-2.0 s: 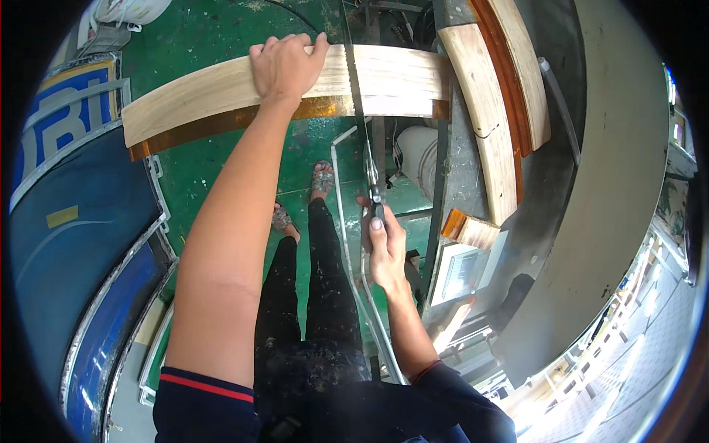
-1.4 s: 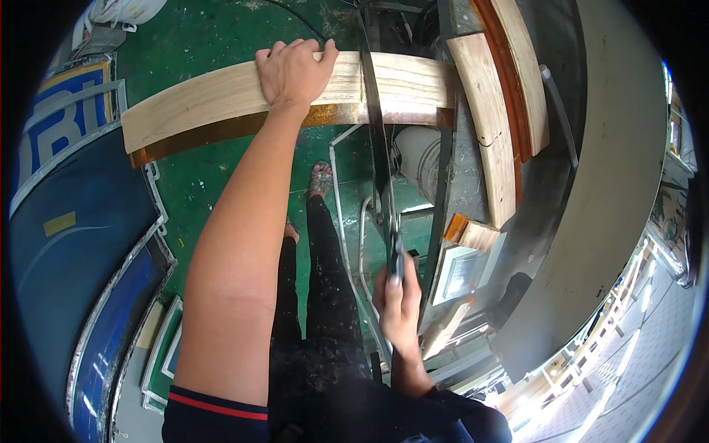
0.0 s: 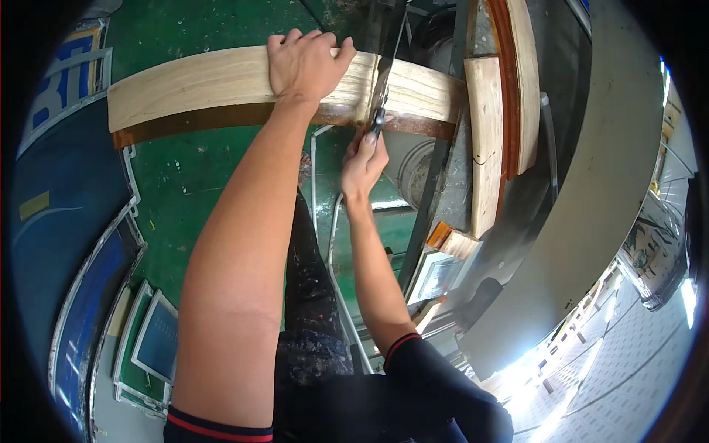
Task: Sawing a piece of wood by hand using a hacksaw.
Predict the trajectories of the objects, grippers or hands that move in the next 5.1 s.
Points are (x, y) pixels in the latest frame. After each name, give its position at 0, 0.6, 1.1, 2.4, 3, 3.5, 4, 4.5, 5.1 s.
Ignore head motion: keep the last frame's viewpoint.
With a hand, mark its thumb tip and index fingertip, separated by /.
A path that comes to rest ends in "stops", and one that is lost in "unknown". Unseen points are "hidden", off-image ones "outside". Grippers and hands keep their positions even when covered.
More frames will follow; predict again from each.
long wooden squeegee with amber rubber blade: (282, 84) (288, 85) (286, 83) (288, 88) (292, 85) (288, 86) (297, 82) (299, 83) (294, 78)
hand saw with black handle: (385, 69) (392, 192) (373, 158) (374, 122) (378, 105) (373, 131) (382, 115) (374, 112) (361, 142)
left hand: (350, 42)/(329, 50) (349, 42)/(328, 47) (341, 42)/(321, 52) (347, 41)/(327, 44) (351, 42)/(331, 44) (350, 42)/(331, 43) (347, 43)/(328, 43) (343, 43)/(326, 39) (342, 38)/(322, 33)
right hand: (372, 128)/(355, 144) (402, 303)/(384, 312) (374, 241)/(366, 248) (371, 181)/(363, 202) (367, 183)/(360, 199) (368, 190)/(363, 205) (365, 201)/(360, 214) (365, 171)/(358, 190) (356, 211)/(349, 217)

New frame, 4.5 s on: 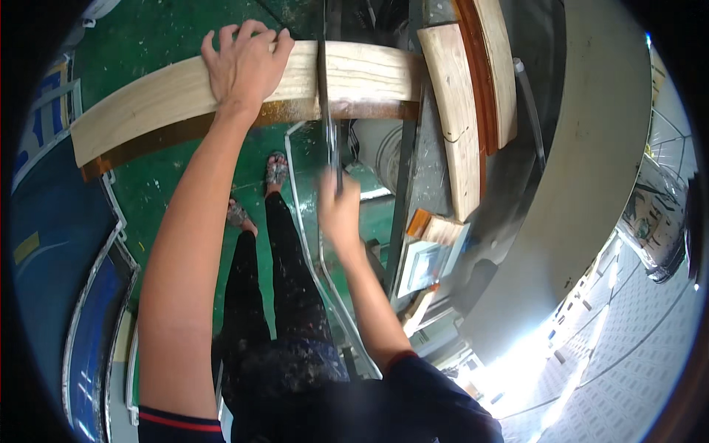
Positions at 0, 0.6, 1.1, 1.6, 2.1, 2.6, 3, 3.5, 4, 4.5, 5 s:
long wooden squeegee with amber rubber blade: (244, 84) (239, 79) (244, 75) (256, 65) (246, 67) (238, 75) (240, 77) (241, 73) (242, 69) (240, 85) (231, 81)
hand saw with black handle: (326, 100) (318, 134) (317, 114) (332, 116) (316, 134) (336, 160) (323, 150) (322, 113) (331, 63) (368, 203) (325, 49)
left hand: (282, 34)/(267, 33) (281, 29)/(262, 28) (281, 30)/(264, 27) (288, 23)/(265, 23) (290, 24)/(267, 34) (293, 31)/(260, 31) (286, 29)/(256, 37) (292, 31)/(261, 32) (298, 25)/(267, 29) (286, 36)/(266, 41) (288, 31)/(276, 28)
right hand: (323, 165)/(321, 185) (321, 208)/(317, 215) (314, 181)/(311, 189) (318, 166)/(314, 182) (318, 203)/(317, 210) (349, 237)/(336, 237) (325, 234)/(320, 232) (323, 193)/(319, 193) (333, 131)/(322, 146) (381, 300)/(410, 258) (327, 111)/(342, 114)

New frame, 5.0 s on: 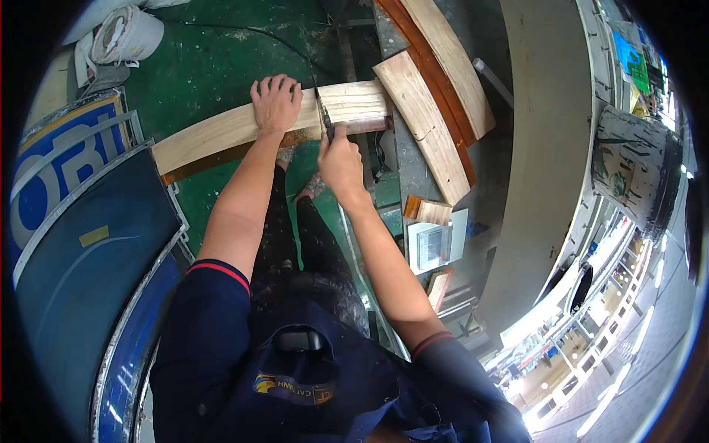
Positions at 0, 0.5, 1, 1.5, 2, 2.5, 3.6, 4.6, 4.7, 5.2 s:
hand saw with black handle: (320, 100) (329, 123) (329, 146) (331, 154) (340, 169) (334, 156) (330, 151) (332, 145) (334, 162) (330, 154)
left hand: (302, 86)/(294, 83) (303, 90)/(296, 102) (300, 88)/(292, 99) stops
right hand: (327, 137)/(338, 137) (340, 176)/(349, 176) (344, 210)/(352, 206) (344, 213)/(350, 209) (351, 236)/(357, 227) (347, 222)/(352, 214) (343, 218)/(350, 212) (344, 206)/(351, 201) (350, 224)/(356, 219) (348, 221)/(355, 214)

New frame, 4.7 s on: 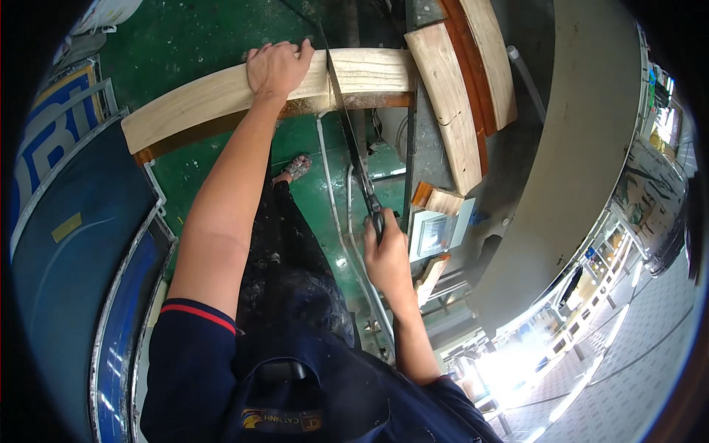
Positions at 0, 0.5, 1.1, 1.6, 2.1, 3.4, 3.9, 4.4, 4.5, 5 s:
long wooden squeegee with amber rubber blade: (266, 86) (265, 86) (269, 86) (268, 81) (275, 110) (236, 235) (273, 185) (255, 125) (258, 109) (271, 62)
hand saw with black handle: (350, 138) (346, 129) (345, 150) (342, 141) (343, 316) (363, 252) (366, 243) (352, 220) (348, 220) (314, 236)
left hand: (309, 42)/(296, 52) (311, 43)/(298, 53) (311, 39)/(296, 53) (317, 40)/(301, 51) (270, 64)/(243, 80) (232, 296)/(231, 295) (217, 300)/(213, 313) (192, 143)/(194, 154) (201, 124)/(187, 133) (297, 32)/(283, 36)
right hand: (365, 215)/(371, 209) (363, 212)/(371, 203) (354, 230)/(361, 222) (347, 227)/(358, 215) (337, 318)/(335, 323) (366, 271)/(366, 274) (375, 269)/(379, 265) (360, 258)/(360, 262) (355, 257)/(354, 262) (303, 271)/(298, 276)

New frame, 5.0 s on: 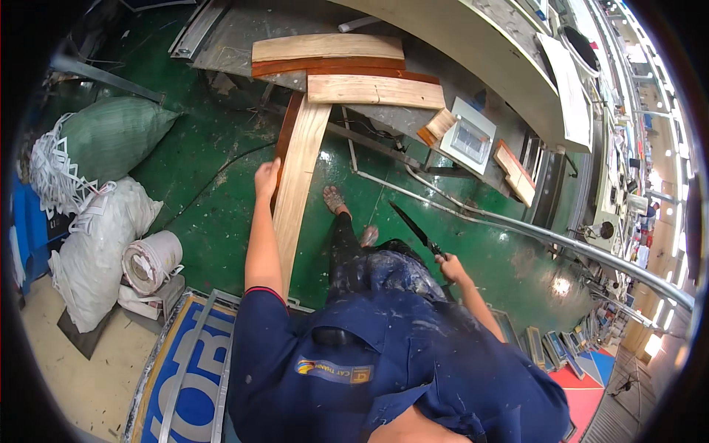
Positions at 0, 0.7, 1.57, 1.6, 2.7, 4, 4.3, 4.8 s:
long wooden squeegee with amber rubber blade: (290, 186) (265, 217) (336, 241) (336, 242) (354, 218) (389, 220) stops
hand saw with black handle: (419, 233) (364, 327) (376, 328) (374, 332) (360, 341) (425, 239) (421, 208) (396, 200)
left hand: (281, 163)/(279, 171) (230, 306)/(228, 315) (262, 305)/(251, 315) (262, 304)/(251, 315) (333, 237)/(322, 240) (415, 194)/(406, 186) (418, 195)/(411, 189) (421, 194)/(413, 189)
right hand: (434, 257)/(437, 264) (366, 340)/(366, 344) (376, 344)/(373, 349) (374, 347)/(371, 351) (361, 360)/(359, 363) (395, 249)/(388, 246) (391, 211)/(381, 207) (365, 197)/(359, 199)

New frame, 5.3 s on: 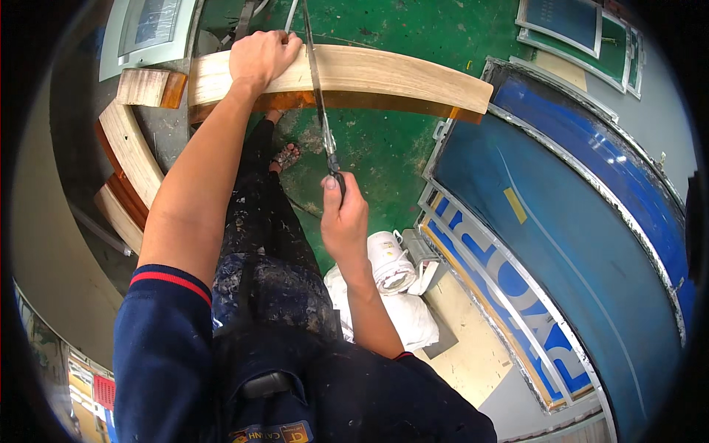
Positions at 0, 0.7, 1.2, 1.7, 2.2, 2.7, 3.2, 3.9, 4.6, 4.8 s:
hand saw with black handle: (321, 105) (308, 134) (307, 141) (321, 196) (304, 118) (306, 117) (309, 126) (316, 81) (305, 122) (309, 90)
right hand: (329, 179)/(328, 183) (315, 214)/(322, 213) (309, 227)/(313, 226) (325, 281)/(329, 278) (308, 189)/(312, 194) (315, 184)/(318, 194) (313, 199)/(316, 209) (310, 146)/(314, 156) (305, 198)/(310, 202) (302, 159)/(305, 161)

